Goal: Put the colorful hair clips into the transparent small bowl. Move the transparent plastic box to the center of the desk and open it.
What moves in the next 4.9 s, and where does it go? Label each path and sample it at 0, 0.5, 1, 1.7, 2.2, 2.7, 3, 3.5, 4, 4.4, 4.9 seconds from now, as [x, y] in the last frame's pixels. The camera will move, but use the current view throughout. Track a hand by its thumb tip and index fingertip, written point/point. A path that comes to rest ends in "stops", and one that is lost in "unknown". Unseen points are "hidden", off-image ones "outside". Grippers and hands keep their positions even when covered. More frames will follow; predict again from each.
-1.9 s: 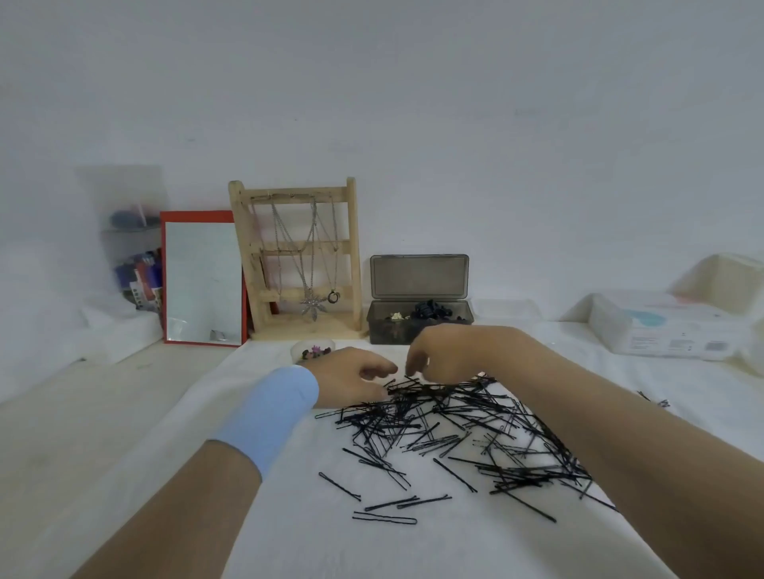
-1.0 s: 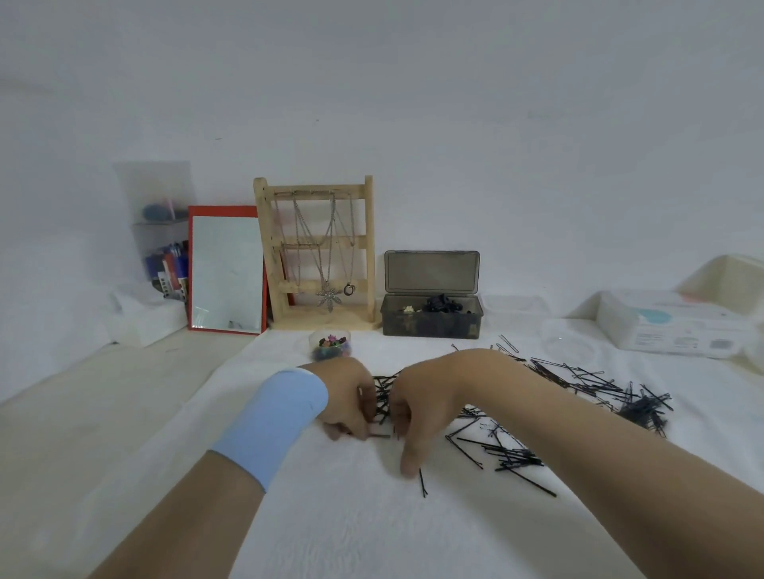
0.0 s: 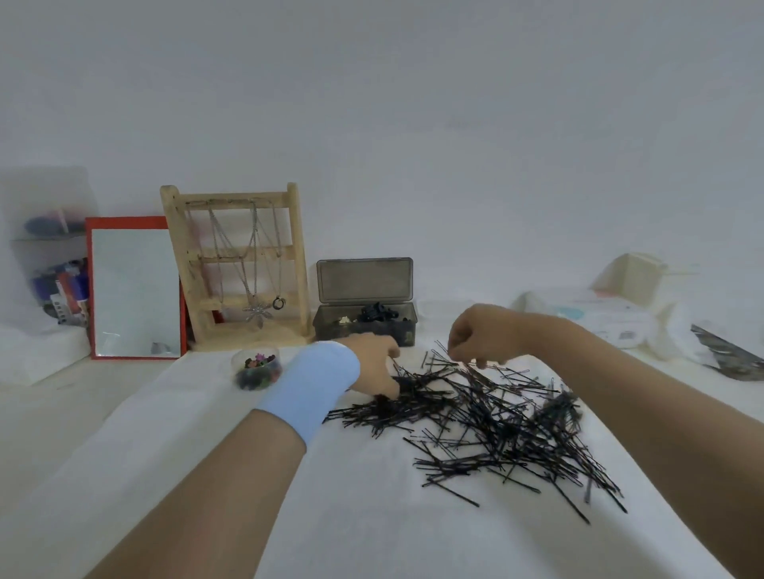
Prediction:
transparent plastic box with hinged lid: [439, 318] [439, 318] [439, 318] [439, 318] [439, 318] [439, 318] [439, 318] [439, 318] [439, 318] [445, 306] [405, 287]
round transparent lid: [497, 350] [497, 350] [497, 350] [497, 350] [497, 350] [497, 350] [490, 342] [420, 303] [337, 345] stops
pile of black bobby pins: [477, 420] [495, 425] [492, 429] [464, 427] [413, 403] [443, 409] stops
left hand: [403, 389]/[403, 351] [484, 428]/[484, 392] [523, 440]/[515, 400] [521, 440]/[522, 426] [534, 442]/[539, 440] [460, 349]/[469, 348] [460, 359]/[456, 356] [426, 321]/[425, 298] [342, 338]/[340, 329] [404, 299]/[404, 285] [399, 262]/[398, 277]
right hand: [456, 355]/[457, 360] [521, 383]/[506, 385] [531, 386]/[535, 397] [556, 372]/[557, 380] [549, 393]/[547, 393] [521, 362]/[504, 377] [491, 346]/[499, 341] [422, 308]/[429, 311] [438, 317]/[431, 301] [453, 302]/[453, 298] [421, 260]/[414, 262]

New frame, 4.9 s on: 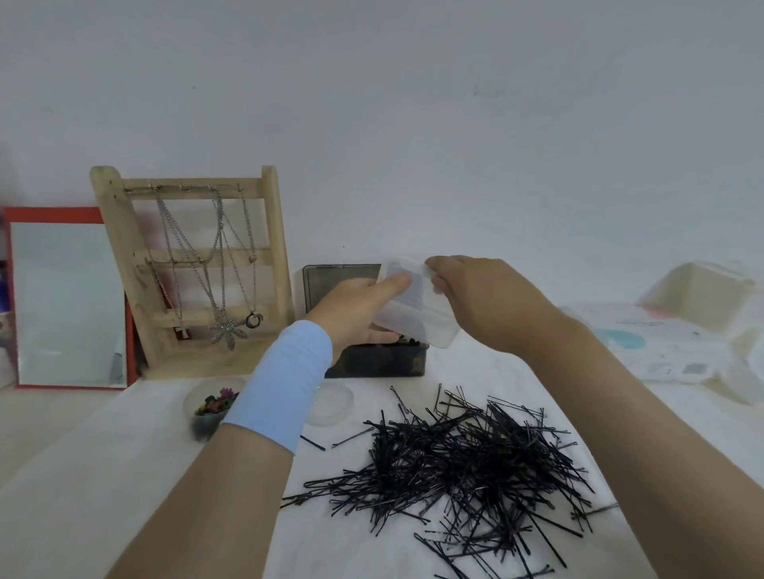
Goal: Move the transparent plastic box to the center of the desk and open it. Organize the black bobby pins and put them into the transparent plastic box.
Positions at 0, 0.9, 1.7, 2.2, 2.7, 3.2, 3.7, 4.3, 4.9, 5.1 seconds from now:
transparent plastic box with hinged lid: [417, 306] [436, 286] [474, 325] stops
bunch of black bobby pins: hidden hidden hidden hidden hidden hidden [442, 425] [437, 397] [443, 365] [446, 366]
left hand: [410, 275]/[408, 292] [412, 291]/[412, 257] [449, 361]/[446, 333] [443, 349]/[451, 339] [457, 429]/[461, 388] [467, 427]/[462, 403] [431, 433]/[435, 404] [412, 385]/[411, 385] [406, 381]/[415, 376] [394, 306]/[418, 310]
right hand: [440, 273]/[429, 274] [467, 266]/[467, 267] [483, 348]/[491, 303] [486, 339]/[514, 343] [511, 442]/[522, 424] [491, 437]/[481, 418] [441, 460]/[460, 425] [434, 405]/[431, 412] [440, 362]/[432, 369] [420, 344]/[435, 370]

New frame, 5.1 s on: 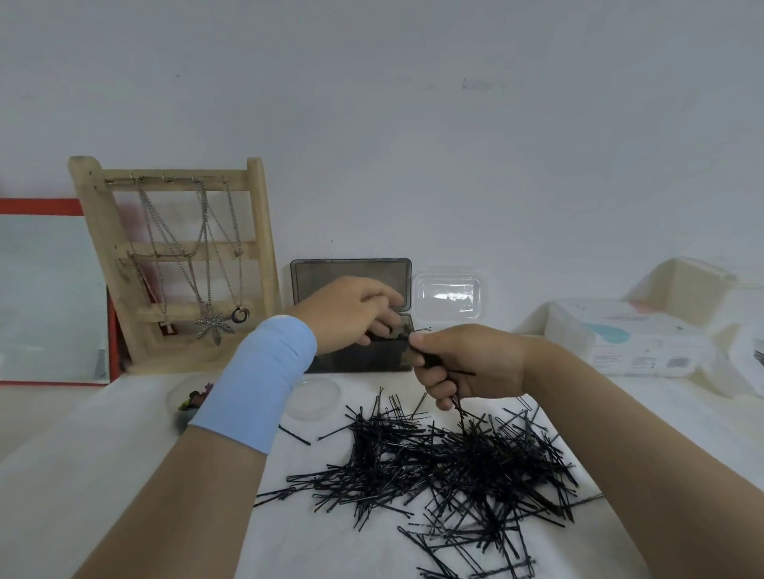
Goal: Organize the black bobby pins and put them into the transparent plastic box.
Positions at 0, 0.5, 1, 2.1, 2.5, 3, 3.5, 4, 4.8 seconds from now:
bunch of black bobby pins: [432, 361] [420, 372] [427, 347] [455, 291] [458, 291] [455, 320] [461, 377] [461, 377] hidden
left hand: [380, 300]/[405, 305] [398, 308]/[406, 308] [406, 306]/[410, 300] [439, 332]/[440, 345] [419, 300]/[441, 321] [438, 351]/[446, 357] [433, 363]/[439, 340] [435, 371]/[417, 378] [406, 431]/[401, 400]
right hand: [407, 338]/[421, 365] [401, 367]/[400, 386] [408, 322]/[406, 340] [443, 286]/[443, 277] [443, 286]/[439, 282] [458, 324]/[448, 335] [464, 375]/[446, 359] [519, 386]/[543, 383] [445, 463]/[437, 407]

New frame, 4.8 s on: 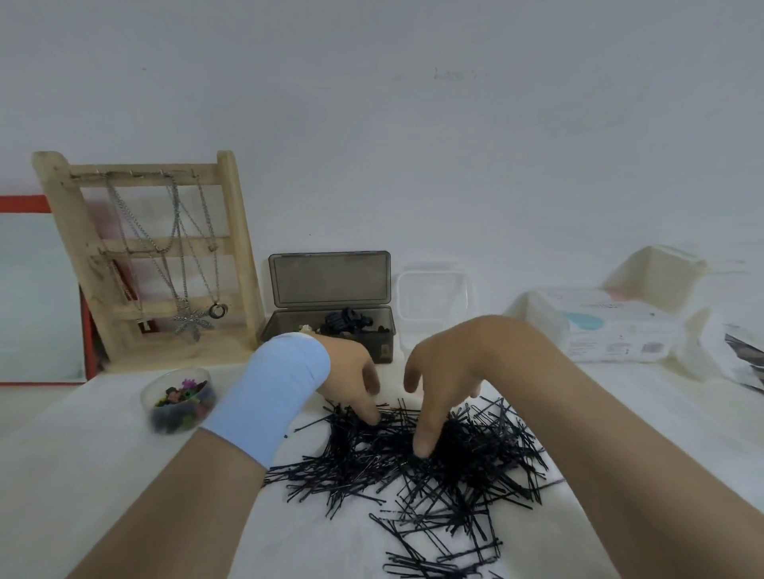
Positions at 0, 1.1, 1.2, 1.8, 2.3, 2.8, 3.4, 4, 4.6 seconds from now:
bunch of black bobby pins: hidden [401, 384] [401, 385] [409, 359] [402, 359] [394, 342] [409, 361] [410, 307] [423, 277]
left hand: [382, 421]/[379, 391] [370, 368]/[367, 368] [361, 367]/[362, 361] [335, 378]/[348, 372] [353, 297]/[369, 283] [366, 310]/[381, 300] [409, 315]/[411, 311] [382, 309]/[395, 290] [398, 319]/[407, 330]
right hand: [416, 451]/[414, 397] [387, 376]/[382, 383] [382, 377]/[379, 385] [393, 369]/[379, 355] [379, 342]/[374, 345] [373, 318]/[377, 333] [361, 341]/[362, 353] [399, 295]/[402, 280] [417, 267]/[419, 252]

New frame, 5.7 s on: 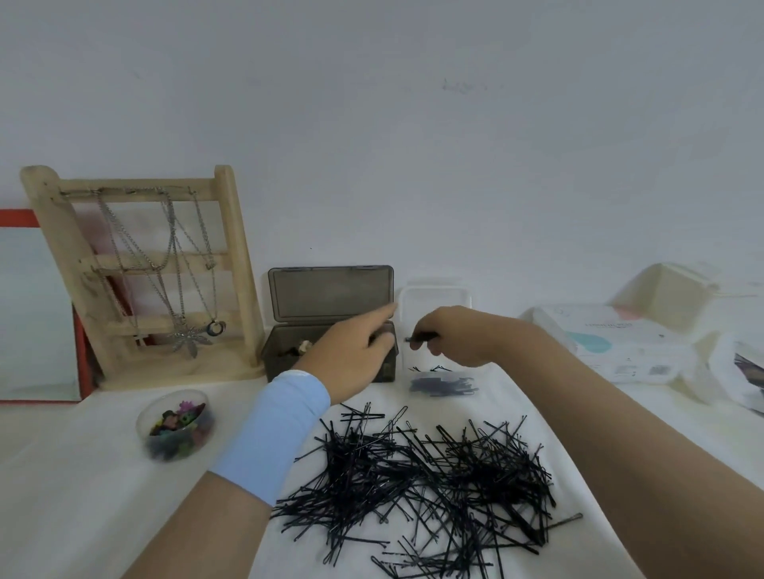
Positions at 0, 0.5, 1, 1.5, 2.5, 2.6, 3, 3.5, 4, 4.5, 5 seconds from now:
pile of black bobby pins: [418, 484] [418, 484] [437, 488] [442, 497] [395, 476] stops
bunch of black bobby pins: [426, 337] [441, 374] hidden hidden hidden hidden hidden hidden hidden hidden hidden
bunch of black bobby pins: hidden hidden hidden [464, 460] [446, 403] [440, 399] [420, 382] [415, 388] [424, 378] [426, 360] [418, 368]
left hand: [390, 331]/[402, 298] [388, 350]/[405, 347] [439, 494]/[412, 397] [463, 494]/[449, 401] [371, 414]/[367, 423] [374, 426]/[380, 422] [400, 376]/[388, 394] [384, 321]/[402, 318] [374, 316]/[393, 320] [401, 325]/[422, 314] [413, 331]/[417, 331]
right hand: [434, 340]/[413, 349] [439, 347]/[417, 348] [456, 426]/[428, 402] [481, 505]/[465, 444] [441, 400]/[449, 419] [440, 393]/[438, 415] [391, 350]/[397, 390] [386, 369]/[393, 394] [401, 375]/[392, 390] [407, 351]/[409, 358] [394, 359]/[394, 362]

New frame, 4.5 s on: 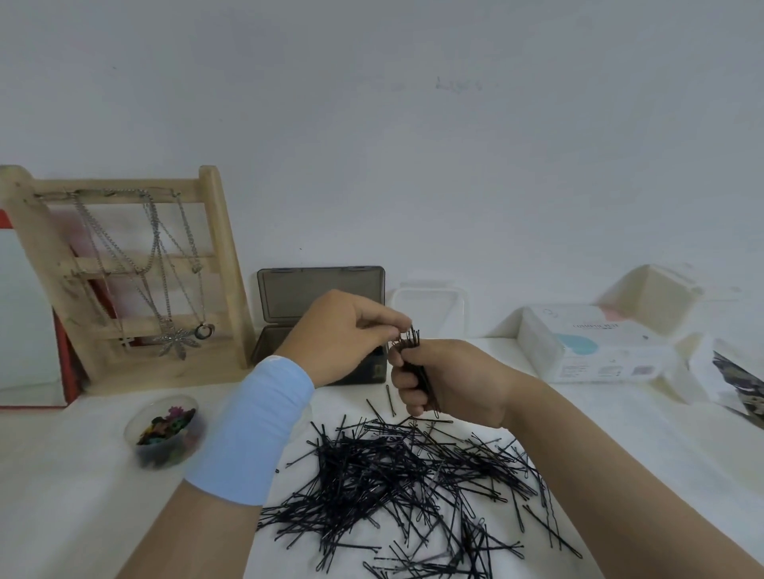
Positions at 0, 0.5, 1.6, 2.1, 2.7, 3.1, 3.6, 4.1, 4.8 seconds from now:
pile of black bobby pins: [384, 482] [384, 482] [384, 482] [384, 482] [384, 482] [395, 490] [400, 487] [408, 490] [423, 490]
bunch of black bobby pins: [417, 368] [409, 376] [432, 340] [421, 337] hidden hidden hidden hidden hidden
left hand: [393, 332]/[413, 322] [404, 338]/[409, 339] [387, 289]/[404, 288] [387, 332]/[399, 313] [378, 409]/[368, 414] [375, 417]/[394, 406] [377, 410]/[386, 413] [446, 468]/[425, 425] [445, 469]/[459, 406]
right hand: [399, 358]/[401, 366] [385, 367]/[385, 371] [415, 329]/[406, 328] [421, 343]/[411, 350] [417, 393]/[403, 384] [412, 456]/[402, 426] [446, 428]/[419, 420] [485, 452]/[458, 428] [514, 478]/[535, 470]

